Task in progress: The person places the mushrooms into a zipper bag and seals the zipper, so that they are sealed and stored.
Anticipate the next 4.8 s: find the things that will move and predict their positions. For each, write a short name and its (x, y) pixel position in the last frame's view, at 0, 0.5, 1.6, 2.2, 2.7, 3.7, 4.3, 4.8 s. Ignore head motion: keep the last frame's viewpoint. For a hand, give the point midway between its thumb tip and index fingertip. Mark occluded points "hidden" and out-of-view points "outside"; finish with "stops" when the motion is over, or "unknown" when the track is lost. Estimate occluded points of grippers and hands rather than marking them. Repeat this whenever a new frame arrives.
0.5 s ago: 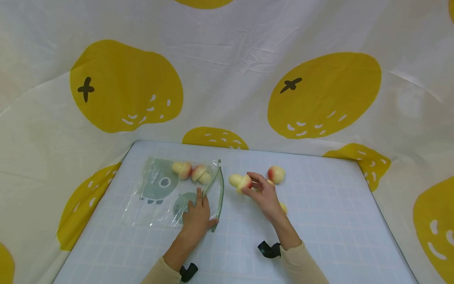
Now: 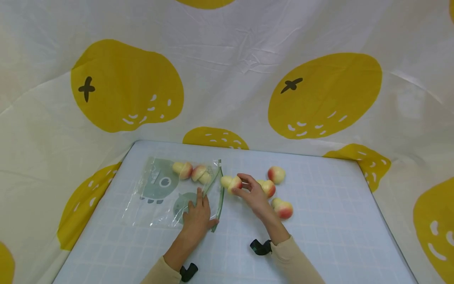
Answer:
red-capped toy mushroom: (232, 185) (222, 188) (207, 181) (196, 181) (187, 183) (182, 186) stops
right hand: (234, 184) (222, 186) (212, 181) (209, 181) (203, 179) (210, 182) (223, 182) (236, 182)

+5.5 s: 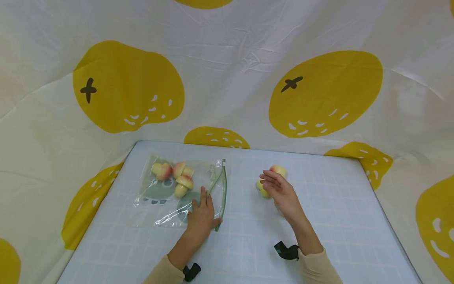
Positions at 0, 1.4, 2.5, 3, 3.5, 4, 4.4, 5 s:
red-capped toy mushroom: (288, 205) (288, 205) (283, 207) (281, 207) (280, 207) (281, 207) (285, 200) (280, 188)
right hand: (263, 180) (297, 190) (286, 203) (283, 204) (282, 205) (283, 205) (287, 198) (282, 187)

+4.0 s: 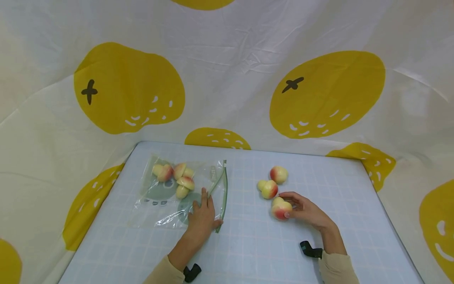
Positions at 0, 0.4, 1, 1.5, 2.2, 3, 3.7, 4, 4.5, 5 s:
red-capped toy mushroom: (282, 208) (286, 202) (281, 190) (260, 184) (240, 182) (227, 189) (220, 186) (216, 185) (207, 181) (201, 181)
right hand: (284, 207) (288, 200) (283, 188) (263, 184) (241, 181) (225, 188) (220, 185) (223, 183) (219, 183) (216, 183)

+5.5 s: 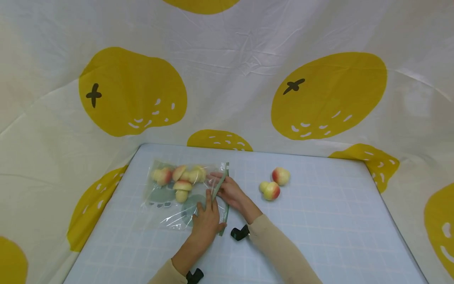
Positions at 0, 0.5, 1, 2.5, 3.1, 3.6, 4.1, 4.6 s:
right hand: (210, 179) (205, 180) (214, 186) (256, 181) (276, 180) (280, 184) (276, 186) (269, 190)

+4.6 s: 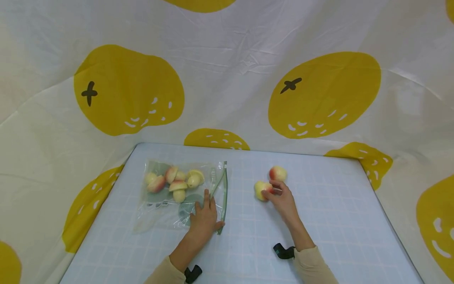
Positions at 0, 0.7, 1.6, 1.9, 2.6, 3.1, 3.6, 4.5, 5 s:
red-capped toy mushroom: (264, 191) (264, 191) (255, 189) (247, 190) (228, 191) (226, 192) (222, 190) (199, 189) (187, 189)
right hand: (266, 188) (266, 189) (258, 188) (249, 188) (229, 189) (225, 189) (220, 188) (212, 184) (202, 185)

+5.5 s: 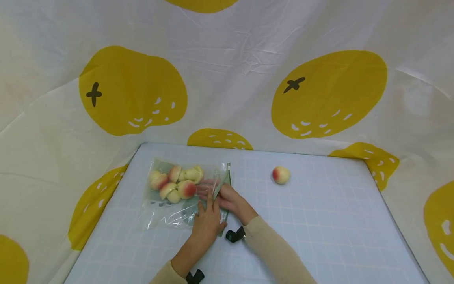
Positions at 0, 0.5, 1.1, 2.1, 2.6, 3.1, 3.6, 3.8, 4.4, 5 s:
right hand: (203, 183) (219, 188) (237, 185) (270, 181) (286, 172) (292, 169) (287, 171) stops

